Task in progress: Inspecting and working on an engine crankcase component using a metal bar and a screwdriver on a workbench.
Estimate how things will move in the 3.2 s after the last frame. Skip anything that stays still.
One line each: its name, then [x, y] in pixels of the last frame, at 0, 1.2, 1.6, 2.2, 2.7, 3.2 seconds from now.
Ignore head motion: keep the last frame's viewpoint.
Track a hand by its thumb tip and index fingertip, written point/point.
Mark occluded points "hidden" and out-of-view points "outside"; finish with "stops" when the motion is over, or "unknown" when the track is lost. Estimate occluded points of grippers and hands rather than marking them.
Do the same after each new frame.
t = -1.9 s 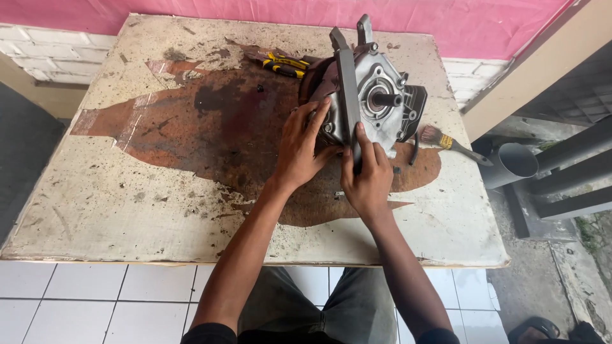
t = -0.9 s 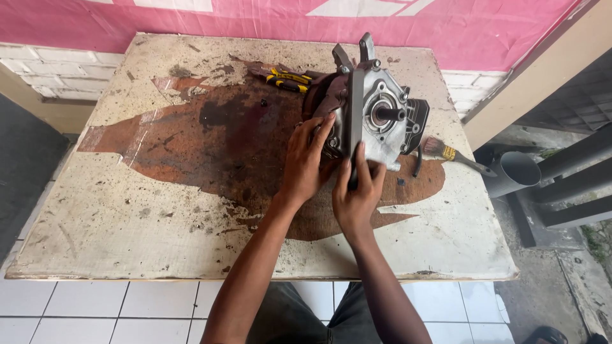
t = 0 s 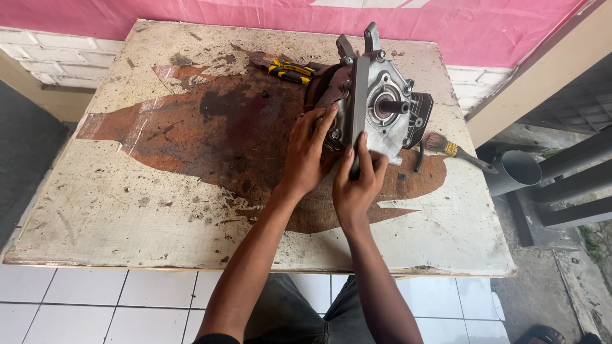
flat grey metal bar: [359, 117] [353, 90] [350, 110] [343, 120] [404, 80] [422, 122]
left hand: [342, 149]/[336, 105] [339, 150]/[338, 103] [350, 151]/[335, 107] [351, 154]/[329, 109] [363, 167]/[326, 107] [346, 157]/[329, 115]
right hand: [353, 149]/[362, 133] [352, 127]/[361, 110] [359, 141]/[367, 118] [366, 145]/[365, 131] [421, 134]/[411, 118] [389, 140]/[423, 112]

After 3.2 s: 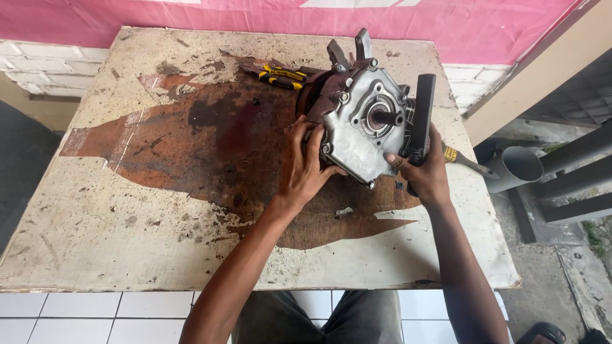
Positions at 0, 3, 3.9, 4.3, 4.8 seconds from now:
flat grey metal bar: [421, 132] [398, 98] [328, 76] [330, 76] [336, 83]
silver engine crankcase: [360, 117] [337, 82] [351, 73] [350, 67] [349, 66]
left hand: [343, 167]/[324, 125] [250, 304]/[264, 247] [328, 124]/[310, 80] [334, 123]/[310, 83] [327, 131]/[312, 84]
right hand: [386, 152]/[421, 121] [386, 120]/[402, 90] [331, 107]/[335, 87] [336, 109]/[343, 92] [345, 115]/[345, 94]

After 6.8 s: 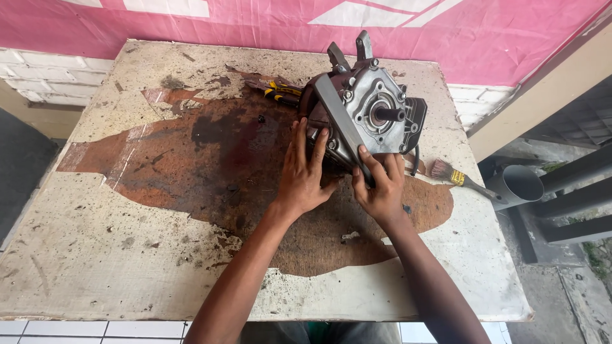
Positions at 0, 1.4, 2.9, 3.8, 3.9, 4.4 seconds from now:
flat grey metal bar: [345, 129] [337, 142] [349, 103] [348, 106] [353, 113] [349, 113]
left hand: [337, 180]/[326, 128] [338, 183]/[320, 137] [356, 177]/[321, 129] [378, 183]/[311, 137] [377, 184]/[311, 137] [375, 178]/[307, 138]
right hand: [355, 164]/[358, 143] [364, 168]/[359, 150] [360, 150]/[361, 120] [368, 164]/[363, 126] [372, 168]/[369, 127] [366, 170]/[364, 128]

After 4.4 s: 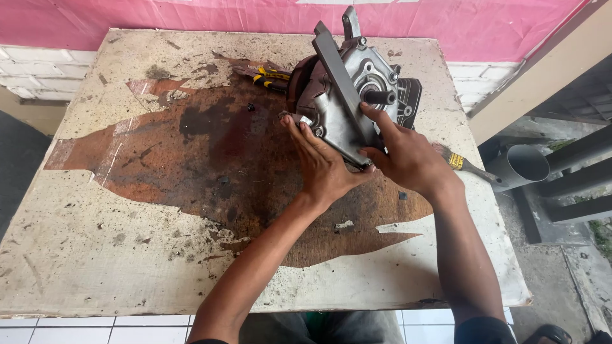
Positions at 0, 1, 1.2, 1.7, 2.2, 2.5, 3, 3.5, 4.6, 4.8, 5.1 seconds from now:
flat grey metal bar: [348, 95] [344, 90] [332, 83] [331, 84] [341, 93] [337, 84] [333, 88] [328, 99] [329, 92] [321, 86] [325, 85]
left hand: [376, 162]/[305, 122] [362, 164]/[299, 116] [350, 160]/[290, 105] [348, 151]/[306, 93] [337, 152]/[306, 96] [336, 156]/[308, 91] [340, 154]/[307, 90] stops
right hand: [366, 153]/[364, 109] [354, 162]/[354, 107] [340, 154]/[346, 105] [345, 150]/[347, 106] [351, 157]/[356, 117] [348, 152]/[354, 109] [348, 155]/[351, 113] [357, 156]/[350, 118] [352, 149]/[340, 116] [348, 143]/[335, 115] [352, 146]/[341, 115]

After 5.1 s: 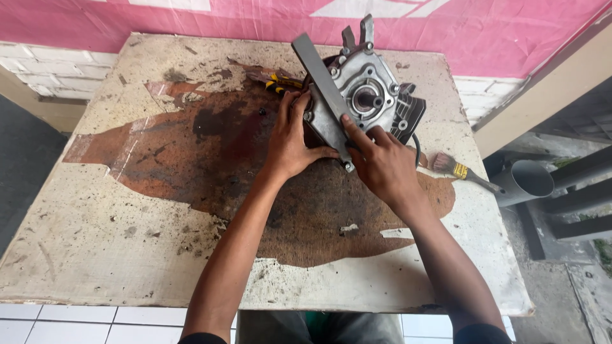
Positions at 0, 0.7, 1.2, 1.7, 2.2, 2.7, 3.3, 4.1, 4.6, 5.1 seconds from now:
flat grey metal bar: [328, 90] [330, 97] [332, 107] [328, 93] [336, 103] [336, 108] [334, 97] [335, 101] [337, 110] [334, 98]
right hand: [354, 149]/[343, 118] [358, 154]/[347, 122] [360, 161]/[349, 127] [355, 155]/[348, 120] [358, 165]/[351, 129] [358, 168]/[352, 129] [352, 163]/[348, 123] [354, 166]/[349, 125] [360, 171]/[350, 131] [351, 166]/[347, 123]

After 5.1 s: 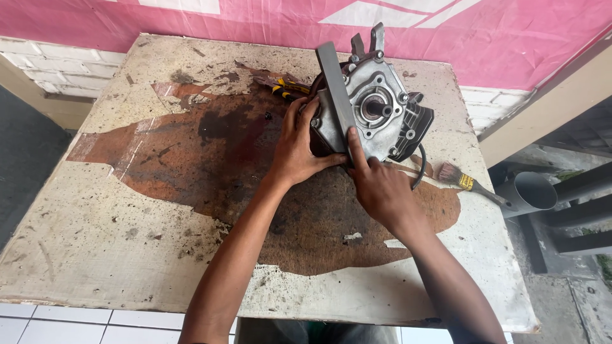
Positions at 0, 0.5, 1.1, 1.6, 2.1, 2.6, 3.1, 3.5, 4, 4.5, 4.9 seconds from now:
flat grey metal bar: [340, 103] [338, 106] [344, 118] [341, 100] [341, 99] [345, 106] [346, 105] [347, 101] stops
right hand: [355, 172]/[353, 129] [356, 175]/[353, 133] [363, 184]/[357, 143] [360, 172]/[356, 130] [360, 170]/[356, 126] [356, 180]/[356, 130] [355, 174]/[356, 129] [350, 167]/[358, 125] [359, 170]/[358, 127] stops

